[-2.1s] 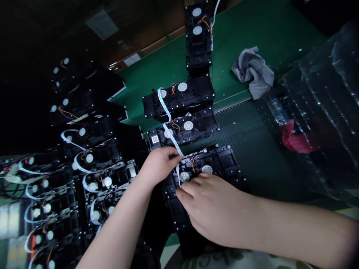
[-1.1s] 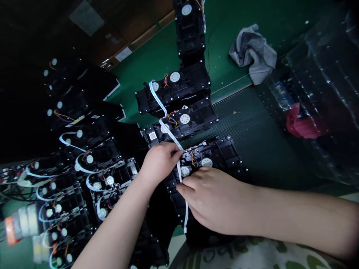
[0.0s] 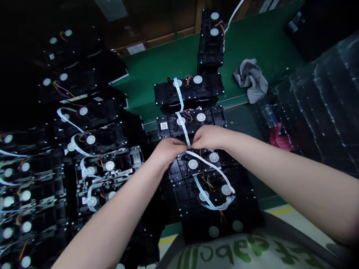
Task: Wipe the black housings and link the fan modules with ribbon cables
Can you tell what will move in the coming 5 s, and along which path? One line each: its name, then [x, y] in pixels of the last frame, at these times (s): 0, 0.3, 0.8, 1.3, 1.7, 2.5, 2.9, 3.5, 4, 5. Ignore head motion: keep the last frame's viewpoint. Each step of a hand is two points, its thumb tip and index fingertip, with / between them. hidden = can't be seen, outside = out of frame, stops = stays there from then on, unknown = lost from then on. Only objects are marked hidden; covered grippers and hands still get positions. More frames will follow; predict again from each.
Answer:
black fan module: [202, 161] [202, 161] [202, 161] [202, 161] [202, 159] [198, 141] stops
black fan module: [210, 191] [210, 191] [210, 191] [210, 191] [210, 191] [210, 191] [210, 191] [216, 189] [209, 179] [208, 181]
white-blue ribbon cable: [185, 130] [185, 130] [185, 132] [185, 134] [182, 119] stops
white-blue ribbon cable: [213, 166] [213, 166] [213, 166] [213, 166] [216, 151] [210, 132] [195, 154] [194, 152] [193, 151] [190, 148]
left hand: [189, 149]/[189, 148] [188, 150]/[189, 147] [190, 152]/[188, 151] [190, 151]/[188, 150] [179, 169]/[176, 165] [173, 162]/[166, 157] [211, 175]/[208, 169] [202, 174]/[199, 171] [198, 171]/[196, 172] [193, 167]/[191, 169]
right hand: [195, 147]/[195, 149] [195, 147]/[195, 149] [195, 150]/[196, 150] [194, 150]/[196, 151] [229, 152]/[228, 146] [233, 133]/[228, 134] [206, 183]/[201, 172] [236, 183]/[230, 166] [229, 167]/[228, 161] [227, 166]/[225, 160]

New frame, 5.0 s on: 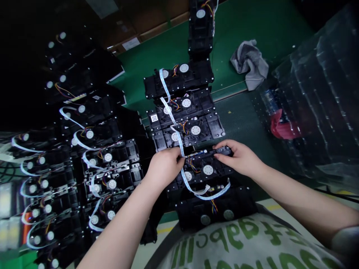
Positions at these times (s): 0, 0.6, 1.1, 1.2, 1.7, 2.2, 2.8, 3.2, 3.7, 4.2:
left hand: [183, 158]/[181, 160] [181, 158]/[179, 161] [180, 160]/[181, 164] [180, 161]/[181, 164] [180, 162]/[183, 163] [181, 161]/[183, 160] [180, 158]/[179, 161] [181, 159]/[178, 163] [182, 156]/[177, 160] [175, 159]/[173, 163]
right hand: [216, 156]/[215, 150] [199, 155]/[194, 155] [185, 158]/[190, 161] [186, 160]/[188, 162] [184, 159]/[186, 161] [184, 158]/[185, 159] [199, 172]/[195, 157] [217, 177]/[202, 153] [212, 174]/[204, 154] [212, 171]/[202, 153]

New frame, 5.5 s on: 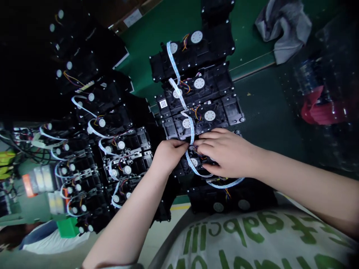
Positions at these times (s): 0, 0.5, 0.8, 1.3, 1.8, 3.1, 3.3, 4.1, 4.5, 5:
black fan module: [205, 159] [205, 162] [205, 164] [207, 164] [210, 161] [213, 159] [214, 159] [209, 146] stops
white-blue ribbon cable: [194, 169] [194, 169] [194, 169] [194, 169] [194, 169] [194, 169] [194, 169] [194, 169] [194, 169] [203, 165]
left hand: [189, 145]/[190, 146] [188, 149]/[190, 151] [188, 151]/[189, 152] [189, 150]/[192, 151] [193, 147]/[193, 148] [197, 144]/[192, 146] [197, 142]/[192, 146] [179, 149]/[175, 143] [206, 179]/[202, 170] [215, 174]/[214, 168]
right hand: [203, 165]/[200, 155] [200, 168]/[199, 157] [199, 171]/[200, 158] [200, 171]/[198, 158] [222, 172]/[215, 153] [227, 165]/[216, 148] [226, 165]/[215, 148] [236, 157]/[237, 140] [248, 183]/[235, 176] [245, 184]/[241, 180]

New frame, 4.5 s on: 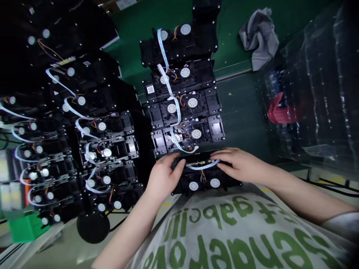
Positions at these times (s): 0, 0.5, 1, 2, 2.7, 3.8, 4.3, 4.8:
black fan module: [204, 179] [205, 179] [207, 181] [197, 178] [195, 171] stops
white-blue ribbon cable: [204, 167] [203, 166] [204, 160] [195, 175] stops
left hand: [183, 162]/[181, 155] [192, 156]/[191, 152] [191, 162]/[189, 159] [189, 164]/[187, 160] [183, 159]/[184, 158] [184, 159]/[184, 159] [183, 159]/[187, 159] [182, 159]/[183, 158]
right hand: [219, 166]/[210, 161] [217, 166]/[215, 164] [214, 155]/[210, 156] [224, 185]/[213, 160] [221, 173]/[210, 152] [220, 175]/[211, 153] [221, 176]/[211, 153] [220, 182]/[212, 156]

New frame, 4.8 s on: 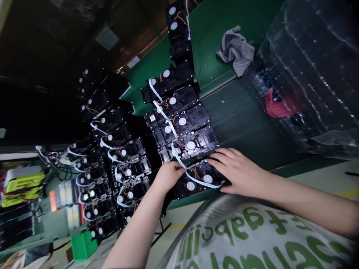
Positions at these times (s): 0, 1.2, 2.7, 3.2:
white-blue ribbon cable: [177, 156] [184, 156] stops
right hand: [221, 187]/[207, 163] [198, 193]/[191, 180] [198, 190]/[193, 180] [196, 196]/[190, 180]

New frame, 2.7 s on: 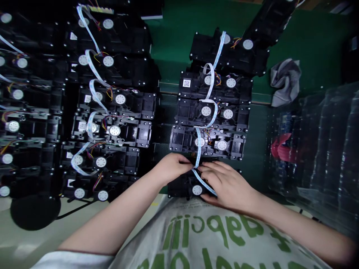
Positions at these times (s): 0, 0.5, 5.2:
black fan module: [205, 185] [202, 185] [214, 174]
white-blue ribbon cable: [199, 147] [197, 148] [209, 150]
left hand: [193, 166]/[193, 169] [191, 168]/[191, 170] outside
right hand: [204, 193]/[202, 179] [197, 197]/[197, 177] [240, 174]/[238, 145]

